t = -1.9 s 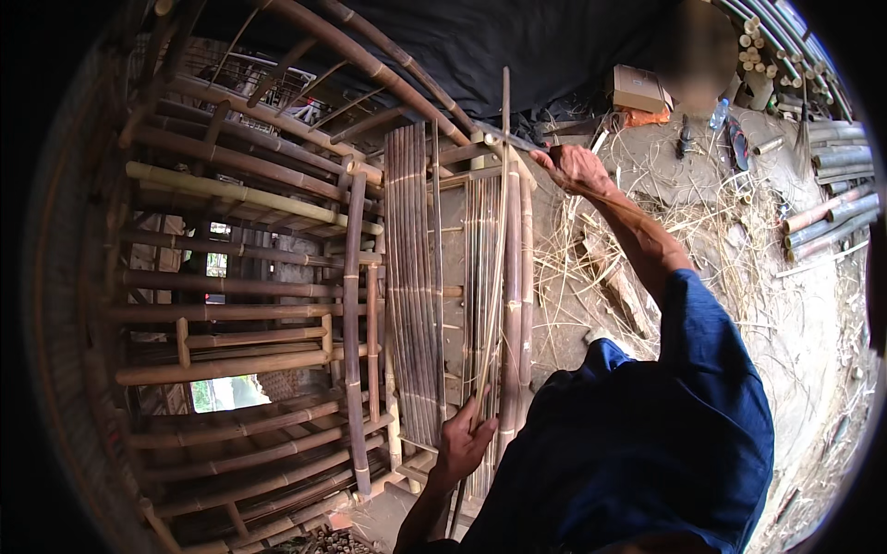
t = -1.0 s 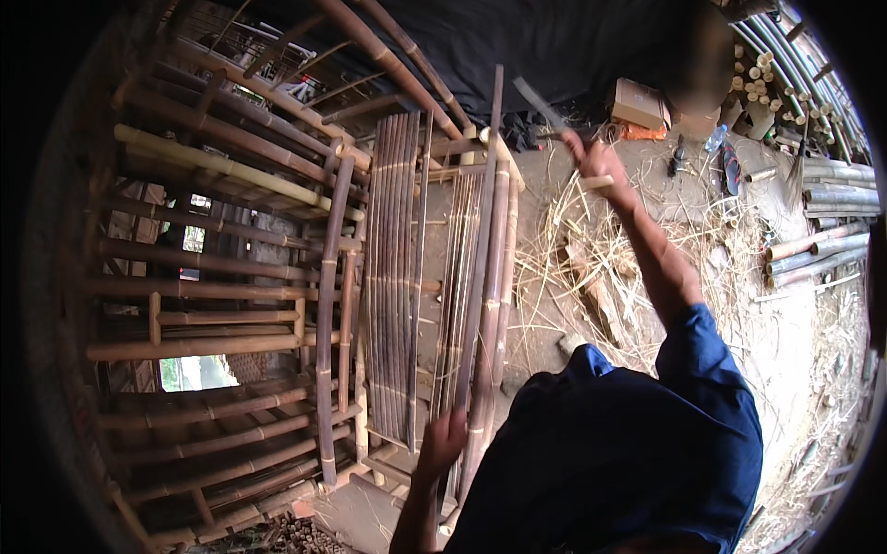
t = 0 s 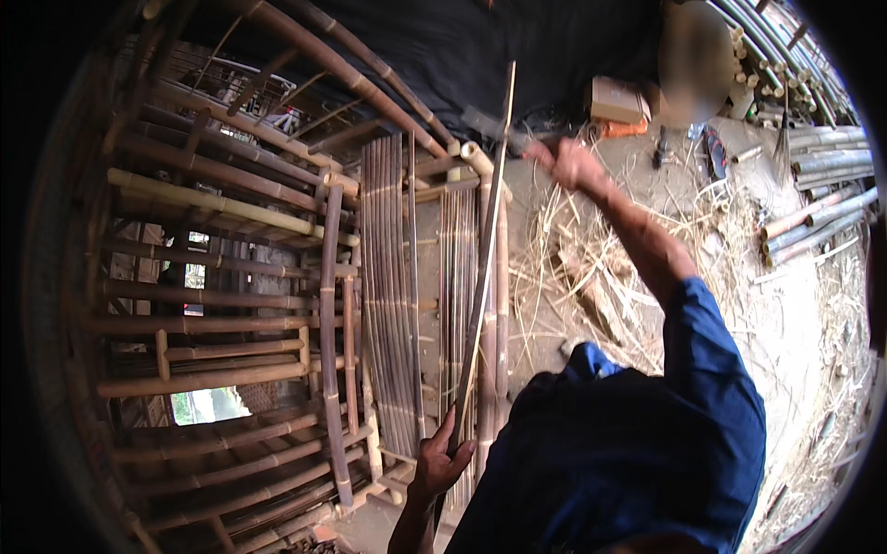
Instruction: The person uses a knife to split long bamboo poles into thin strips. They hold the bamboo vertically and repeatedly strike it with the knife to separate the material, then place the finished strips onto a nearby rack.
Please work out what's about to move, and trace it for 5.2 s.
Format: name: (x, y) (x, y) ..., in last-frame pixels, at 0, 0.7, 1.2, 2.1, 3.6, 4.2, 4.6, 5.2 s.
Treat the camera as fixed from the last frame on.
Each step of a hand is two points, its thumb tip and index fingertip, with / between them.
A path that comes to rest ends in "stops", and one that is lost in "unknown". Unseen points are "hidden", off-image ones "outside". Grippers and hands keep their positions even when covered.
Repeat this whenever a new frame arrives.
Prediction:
long knife with dark handle: (510, 136) (516, 265) (474, 252) (473, 267) (470, 273) (479, 231) (507, 180) (539, 295)
long bamboo strip, pale inside: (482, 284) (327, 297) (417, 347) (458, 324) (468, 315) (456, 321) (481, 327) (504, 324)
left hand: (472, 451)/(455, 413) (350, 381)/(326, 350) (435, 367)/(431, 348) (474, 381)/(467, 363) (454, 356)/(463, 339) (457, 395)/(465, 389) (458, 435)/(463, 429) (496, 352)/(506, 356)
right hand: (530, 152)/(555, 162) (504, 274)/(512, 295) (451, 274)/(448, 288) (484, 292)/(510, 285) (458, 297)/(465, 307) (488, 250)/(499, 227) (521, 191)/(551, 208) (522, 318)/(530, 327)

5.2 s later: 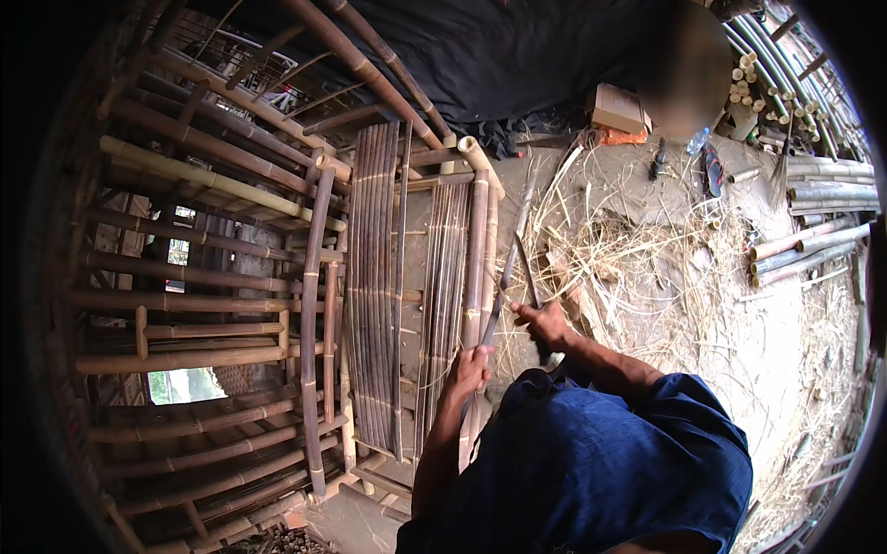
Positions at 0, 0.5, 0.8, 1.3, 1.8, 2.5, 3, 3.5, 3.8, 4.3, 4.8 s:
long knife with dark handle: (532, 288) (549, 193) (514, 236) (484, 292) (526, 191) (484, 235) (478, 204) (510, 183) (585, 110) (555, 124) (529, 248)
long bamboo strip, pale inside: (495, 316) (514, 264) (503, 284) (492, 287) (496, 282) (479, 271) (461, 299) (475, 305) (488, 293) (501, 290) (430, 333)
left hand: (485, 344)/(494, 349) (443, 432)/(449, 451) (494, 364)/(496, 360) (497, 355)/(492, 333) (480, 422)/(475, 394) (469, 310)/(466, 293) (463, 361)/(467, 344) (465, 414)/(468, 393) (449, 458)/(452, 440) (474, 443)/(475, 428) (445, 403)/(444, 389)
right hand: (514, 311)/(520, 320) (538, 208)/(543, 215) (529, 252)/(550, 256) (504, 300)/(522, 296) (550, 209)/(555, 209) (473, 259)/(476, 269) (497, 221)/(522, 227) (519, 188)/(544, 214) (581, 120)/(587, 146) (531, 128)/(537, 151) (518, 275)/(524, 280)

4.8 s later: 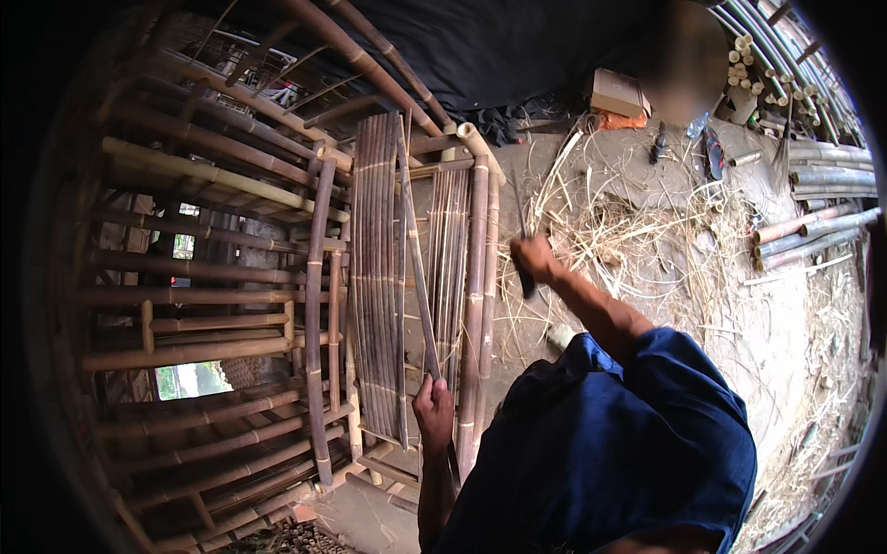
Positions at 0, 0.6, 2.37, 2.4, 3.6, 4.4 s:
long knife with dark handle: (523, 229) (466, 359) (516, 147) (540, 129) (438, 286) (407, 358)
long bamboo strip, pale inside: (425, 312) (460, 395) (500, 308) (513, 296) (440, 353) (427, 334)
left hand: (441, 381)/(440, 367) (457, 465)/(452, 455) (462, 486)/(455, 458) (462, 488)/(456, 461) (455, 390)/(438, 353) (433, 388)/(429, 365)
right hand: (513, 255)/(519, 260) (459, 382)/(456, 389) (551, 162)/(565, 173) (567, 145)/(581, 157) (465, 295)/(475, 288) (439, 329)/(450, 321)

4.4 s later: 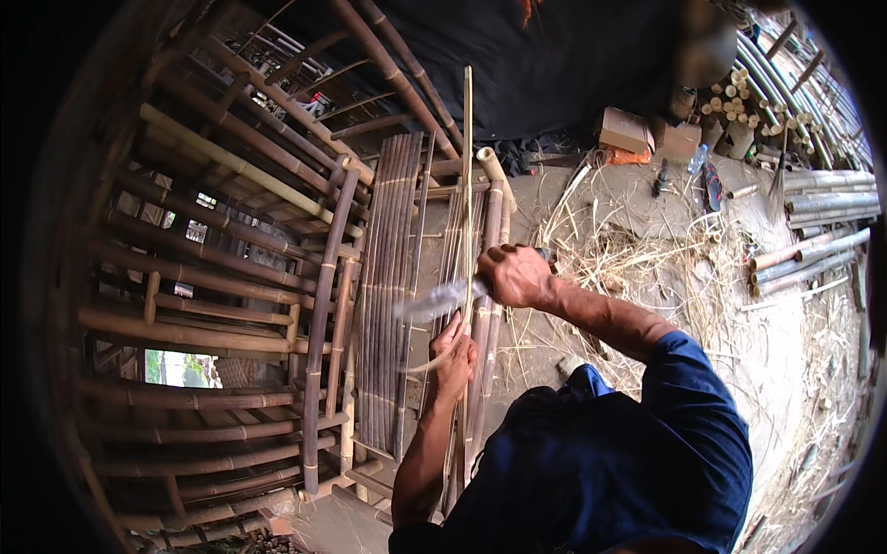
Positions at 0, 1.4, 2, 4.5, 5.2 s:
long knife with dark handle: (446, 296) (585, 180) (489, 265) (550, 153) (480, 263)
long bamboo strip, pale inside: (467, 277) (381, 265) (425, 340) (520, 287) (482, 300)
left hand: (468, 329)/(463, 312) (360, 437)/(345, 416) (377, 393)/(377, 369) (489, 453)/(471, 414) (487, 324)/(492, 315)
right hand: (482, 268)/(489, 265) (581, 192)/(588, 203) (468, 270)/(468, 293) (563, 172)/(588, 182) (498, 285)/(524, 269)

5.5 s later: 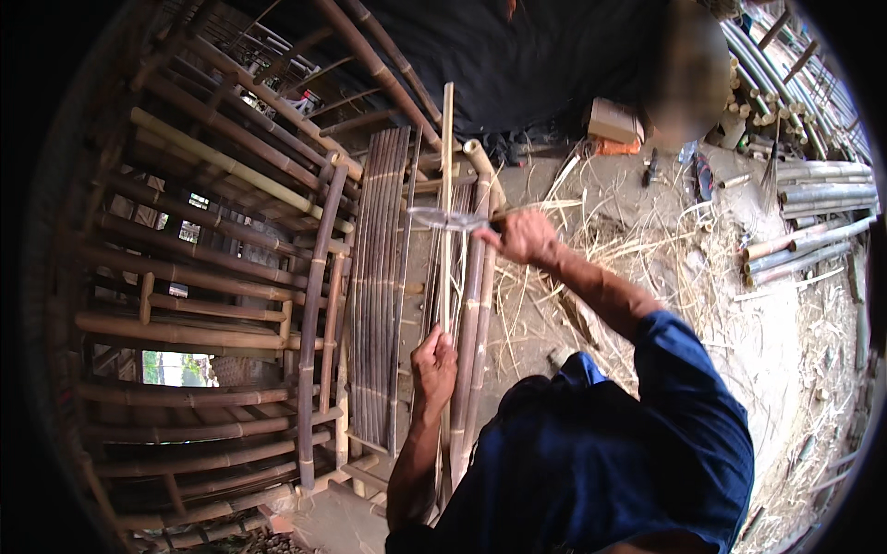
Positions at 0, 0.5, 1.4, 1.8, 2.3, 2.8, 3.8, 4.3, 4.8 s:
long knife with dark handle: (455, 220) (502, 164) (557, 186) (543, 198) (475, 245) (453, 175) (362, 203) (349, 212) (391, 221)
long bamboo strip, pale inside: (445, 284) (477, 300) (488, 326) (469, 343) (510, 369) (482, 349) (439, 338) (425, 351) (434, 319)
left hand: (449, 335)/(451, 321) (455, 391)/(456, 378) (428, 423)/(424, 411) (443, 381)/(438, 368) (439, 417)/(432, 415) (405, 403)/(409, 408) (386, 372)/(384, 376) (374, 389)/(366, 394) (358, 349)/(364, 355)
right hand: (478, 236)/(505, 234) (520, 177)/(547, 192) (558, 189)/(581, 189) (529, 208)/(531, 219) (464, 255)/(465, 259) (456, 208)/(445, 189) (362, 217)/(369, 220) (351, 230)/(354, 229) (379, 228)/(383, 230)

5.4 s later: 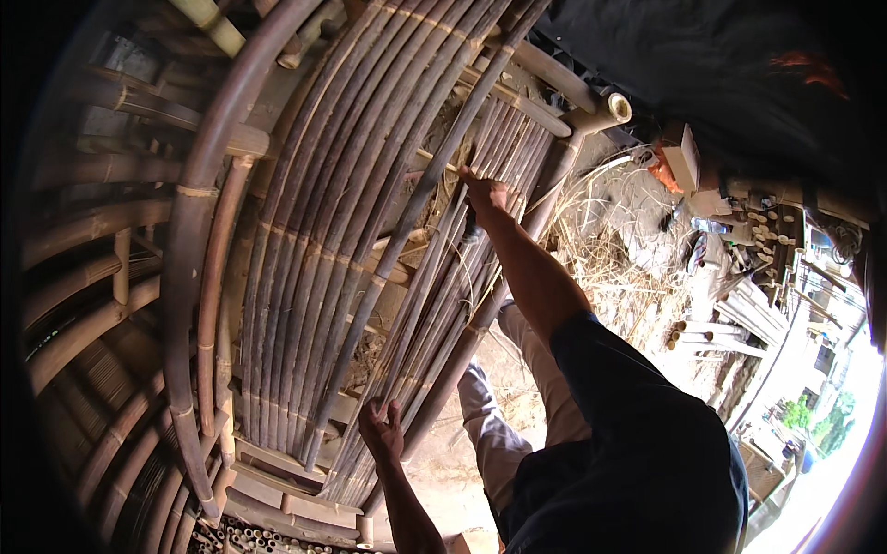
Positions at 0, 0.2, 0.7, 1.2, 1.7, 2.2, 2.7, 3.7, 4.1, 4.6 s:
long knife with dark handle: (473, 194) (468, 184) (500, 200) (492, 279) (650, 287) (474, 152) (567, 364) (577, 438) (579, 465) (698, 546)
long dark bamboo strip: (409, 222) (409, 222) (409, 222) (409, 222) (409, 222) (409, 222) (409, 222) (346, 418) (438, 465) outside
left hand: (394, 403)/(379, 398) (394, 385)/(377, 380) (423, 371)/(395, 352) (402, 339)/(374, 332) (384, 344)/(377, 344) (383, 354)/(379, 354) (346, 457)/(333, 462) (329, 454)/(315, 449) (422, 526)/(409, 522) outside
right hand: (459, 168)/(468, 192) (458, 161)/(466, 183) (472, 210)/(483, 226) (477, 303)/(481, 309) (642, 311)/(663, 283) (499, 167)/(468, 155) (583, 383)/(580, 357) (562, 463)/(576, 459) (578, 479)/(588, 479) (699, 553)/(678, 545)

